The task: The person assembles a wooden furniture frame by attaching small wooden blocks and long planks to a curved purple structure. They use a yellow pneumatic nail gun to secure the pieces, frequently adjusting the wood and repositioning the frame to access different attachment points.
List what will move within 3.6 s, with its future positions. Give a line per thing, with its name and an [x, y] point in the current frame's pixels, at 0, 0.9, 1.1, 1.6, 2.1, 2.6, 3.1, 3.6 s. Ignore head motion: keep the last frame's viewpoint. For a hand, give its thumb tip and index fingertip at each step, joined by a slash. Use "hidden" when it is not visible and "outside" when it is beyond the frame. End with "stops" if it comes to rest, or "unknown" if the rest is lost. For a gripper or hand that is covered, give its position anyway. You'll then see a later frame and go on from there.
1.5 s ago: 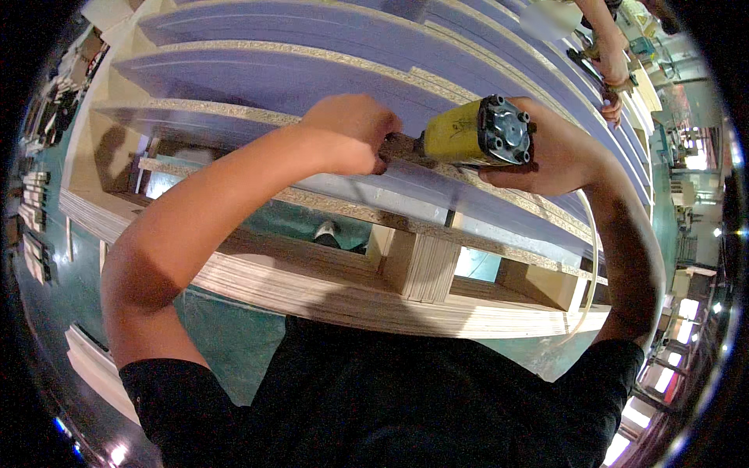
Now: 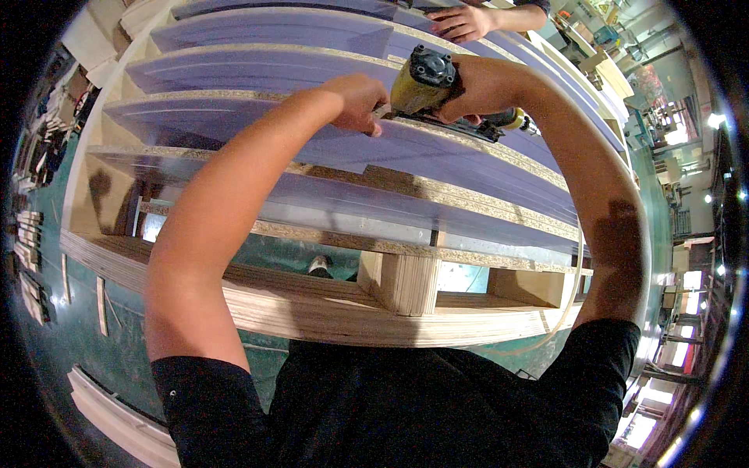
yellow pneumatic nail gun: [424, 84] [515, 133] [575, 171] [593, 184] [596, 186] [595, 228] [596, 226] [614, 279]
left hand: [374, 136]/[369, 113] [369, 138]/[365, 116] [414, 142]/[408, 119] [518, 176]/[522, 160] [514, 173]/[519, 158] [537, 236]/[540, 220] [530, 228]/[538, 215] [532, 234]/[546, 216]
right hand: [444, 123]/[436, 102] [530, 166]/[521, 150] [585, 200]/[578, 181] [598, 210]/[594, 197] [599, 212]/[596, 199] [599, 252]/[595, 230] [599, 252]/[593, 233] [604, 298]/[607, 284]

